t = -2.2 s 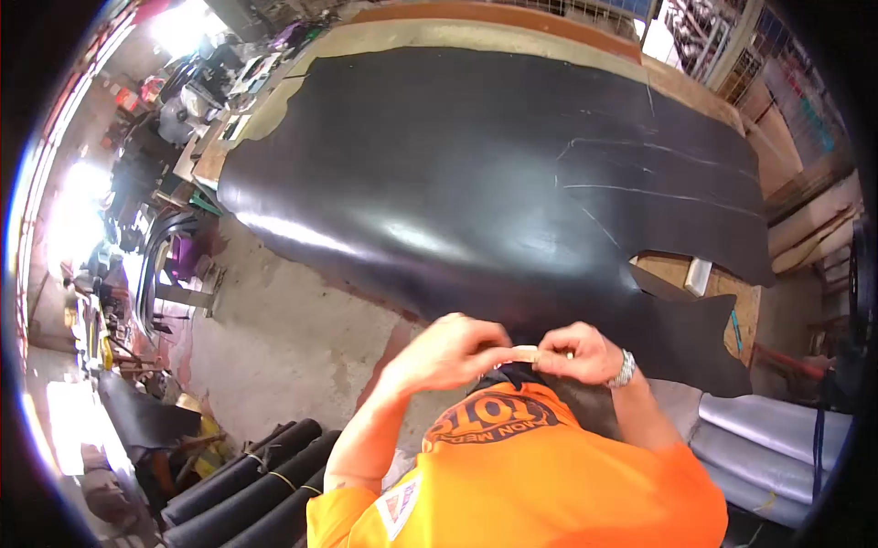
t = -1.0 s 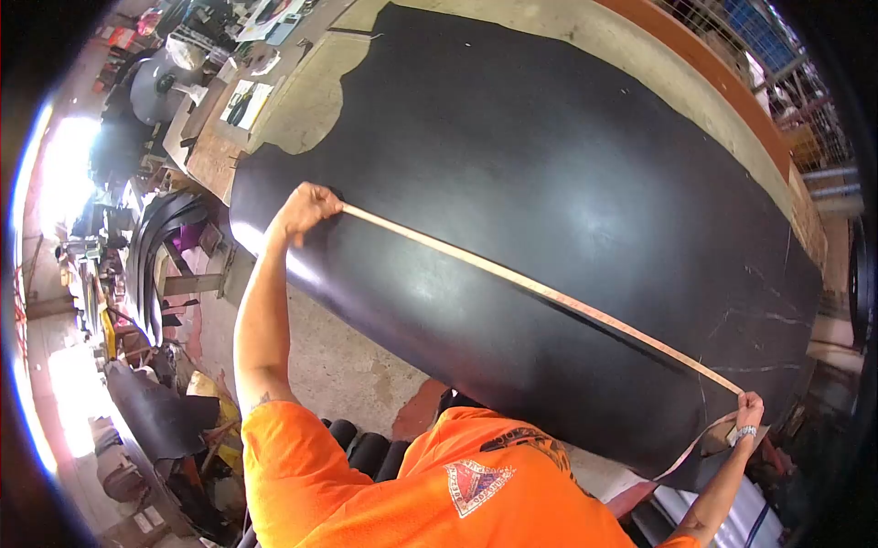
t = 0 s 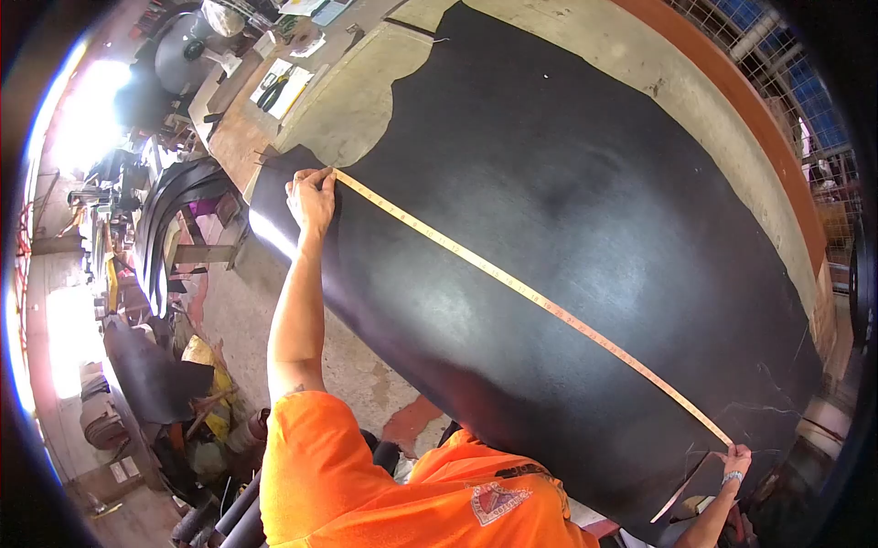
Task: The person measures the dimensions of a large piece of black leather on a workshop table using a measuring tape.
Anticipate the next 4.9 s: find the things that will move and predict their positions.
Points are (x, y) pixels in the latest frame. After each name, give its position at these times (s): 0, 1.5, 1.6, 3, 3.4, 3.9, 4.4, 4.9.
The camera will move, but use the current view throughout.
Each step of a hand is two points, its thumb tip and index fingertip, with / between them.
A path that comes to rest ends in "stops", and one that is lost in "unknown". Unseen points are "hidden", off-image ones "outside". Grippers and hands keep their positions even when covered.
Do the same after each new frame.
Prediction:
yellow measuring tape: (549, 304) (584, 338) (584, 334) (601, 290) (619, 277) (644, 305) (657, 344) (673, 377)
large black leather hide: (549, 260) (549, 260) (549, 260) (573, 295) (586, 296) (577, 336) (578, 332) (600, 325)
left hand: (332, 176)/(327, 168) (346, 176)/(336, 168) (347, 177)/(336, 170) (411, 384)/(438, 374) (426, 439)/(437, 428) (410, 492)/(395, 475) (414, 499)/(391, 478) (415, 493)/(398, 474)
right hand: (734, 444)/(733, 450) (721, 445)/(727, 447) (722, 446)/(727, 449) (718, 437)/(720, 444) (721, 430)/(722, 439) (719, 425)/(724, 433) (714, 432)/(721, 431) (715, 436)/(719, 435)

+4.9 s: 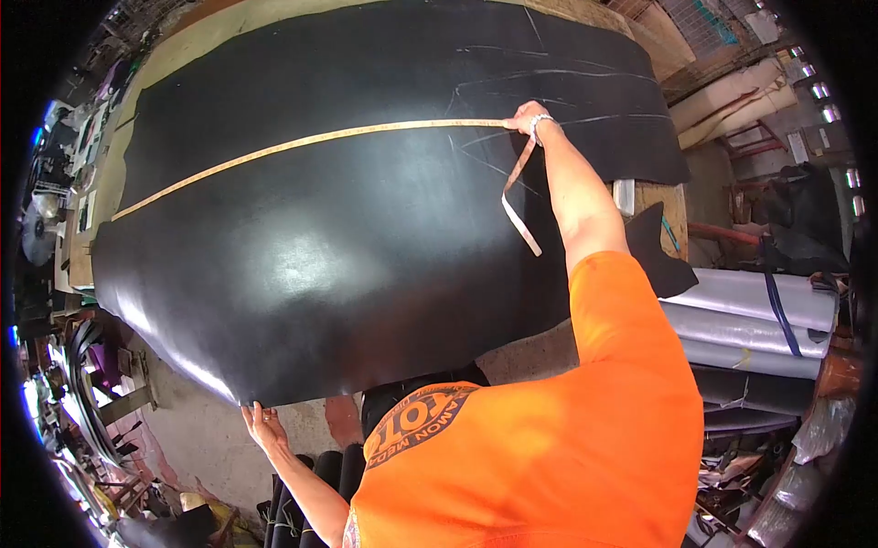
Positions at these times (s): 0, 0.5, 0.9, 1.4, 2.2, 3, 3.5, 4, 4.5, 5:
yellow measuring tape: (377, 127) (367, 130) (393, 128) (424, 122) (431, 113) (454, 119) (454, 112) (402, 118) (422, 114) (398, 117)
large black leather hide: (364, 185) (357, 182) (408, 142) (374, 184) stops
left hand: (256, 402)/(243, 398) (264, 387)/(262, 381) (286, 312)/(274, 301) (445, 144)/(438, 117) (464, 132)/(458, 113) (464, 134)/(457, 113) (455, 133)/(450, 115) (453, 134)/(447, 118) stops
right hand: (503, 126)/(515, 124) (503, 127)/(514, 126) (504, 127)/(517, 121) (505, 128)/(514, 125) (507, 120)/(517, 120) (618, 135)/(620, 136) (633, 119)/(630, 107) (658, 105)/(651, 109) (639, 116)/(635, 110) (584, 120)/(580, 117)

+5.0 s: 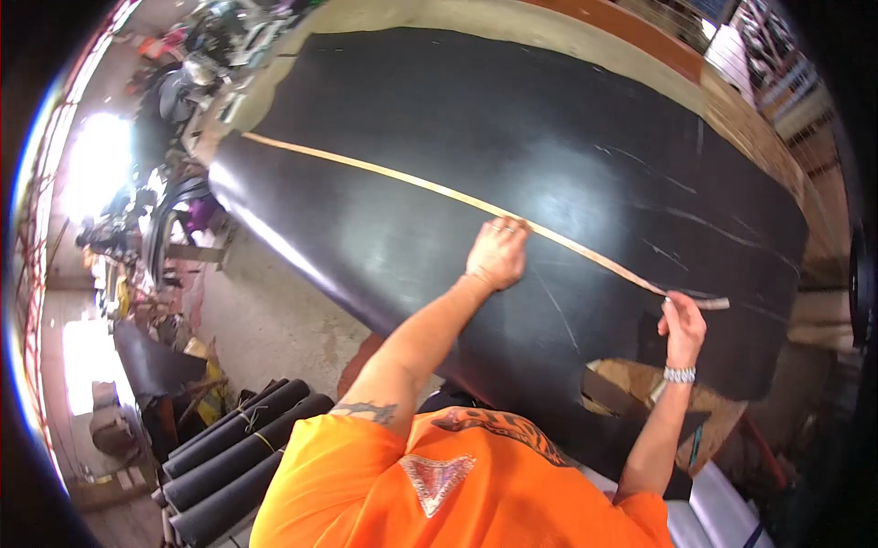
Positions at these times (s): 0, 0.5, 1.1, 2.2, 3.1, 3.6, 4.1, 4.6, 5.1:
yellow measuring tape: (483, 205) (494, 208) (485, 205) (357, 154) (360, 128) (387, 114) (455, 139) (468, 146) (472, 147)
left hand: (520, 246)/(528, 229) (521, 247)/(527, 225) (520, 249)/(524, 224) (258, 136)/(255, 131) (275, 119)/(270, 111) (278, 108)/(277, 104) (281, 113)/(278, 105) stops
right hand: (669, 303)/(669, 296) (630, 291)/(631, 283) (532, 274)/(535, 268) (505, 219)/(516, 209) (562, 208)/(576, 199) (546, 172)/(559, 171) (615, 205)/(618, 209) (630, 211)/(632, 213) (630, 210)/(636, 207)

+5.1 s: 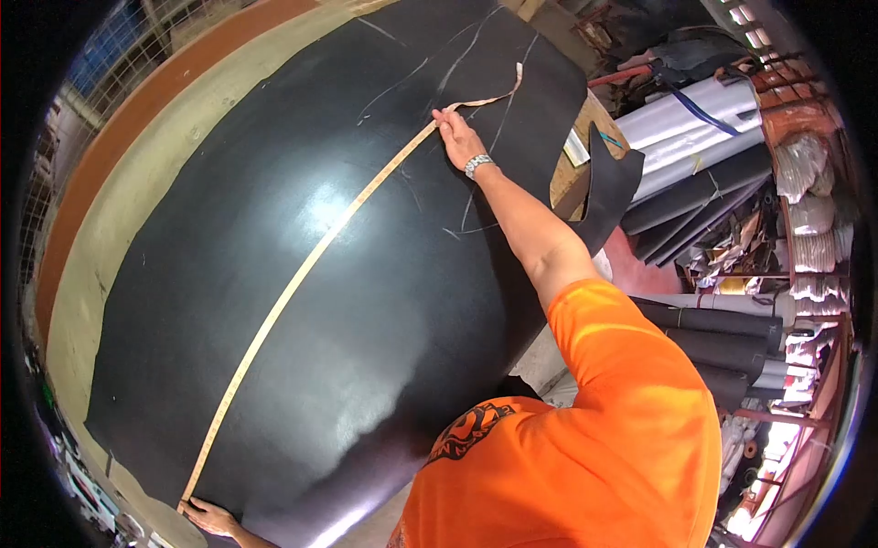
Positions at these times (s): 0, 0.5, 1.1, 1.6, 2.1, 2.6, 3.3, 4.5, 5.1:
yellow measuring tape: (310, 260) (293, 286) (275, 315) (257, 349) (278, 314) (341, 211) (414, 151) (374, 303) (464, 369)

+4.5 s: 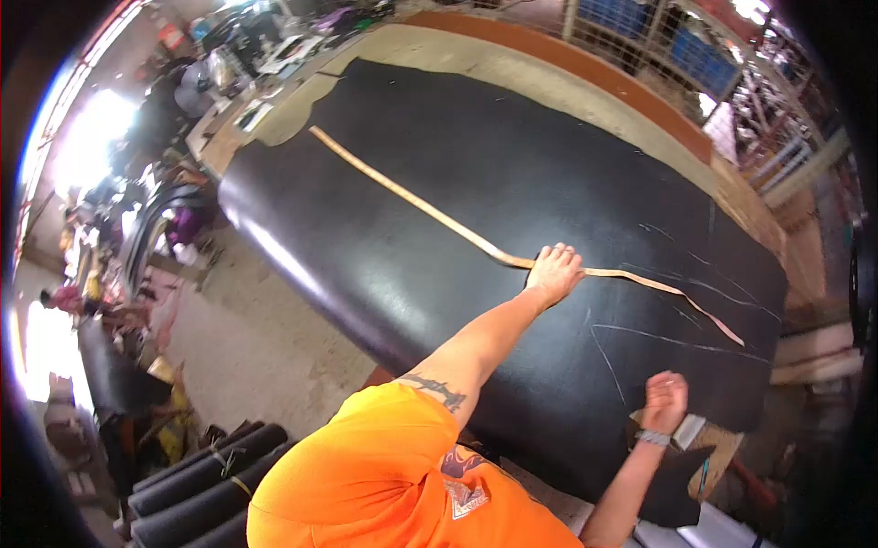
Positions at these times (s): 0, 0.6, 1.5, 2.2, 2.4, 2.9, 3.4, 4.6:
yellow measuring tape: (519, 262) (472, 350) outside (247, 529) (267, 500) stops
large black leather hide: (501, 233) (501, 233) (501, 233) (501, 233) (501, 233) (468, 283) (398, 302) (411, 55)
left hand: (580, 275)/(573, 263) (446, 365)/(443, 356) (104, 232)/(109, 210) (270, 345)/(273, 353) (301, 319)/(317, 333) (312, 315)/(338, 324) (262, 351)/(282, 347) (95, 65)/(108, 56)
right hand: (678, 381)/(674, 375) (447, 434)/(466, 433) unknown

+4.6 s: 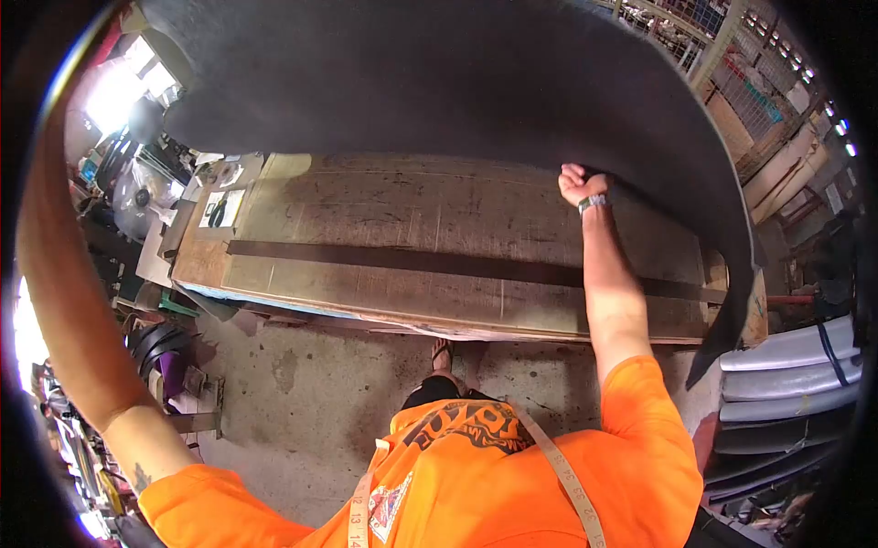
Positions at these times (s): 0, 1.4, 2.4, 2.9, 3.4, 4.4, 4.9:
large black leather hide: (439, 82) (511, 183) (511, 183) (511, 183) (511, 183) (755, 182) (724, 192)
right hand: (604, 166)/(577, 166) (607, 465)/(600, 470) (734, 452)/(730, 458) (784, 336)/(780, 338) (772, 298)/(769, 304) (770, 196)/(770, 201) (760, 211)/(758, 221)

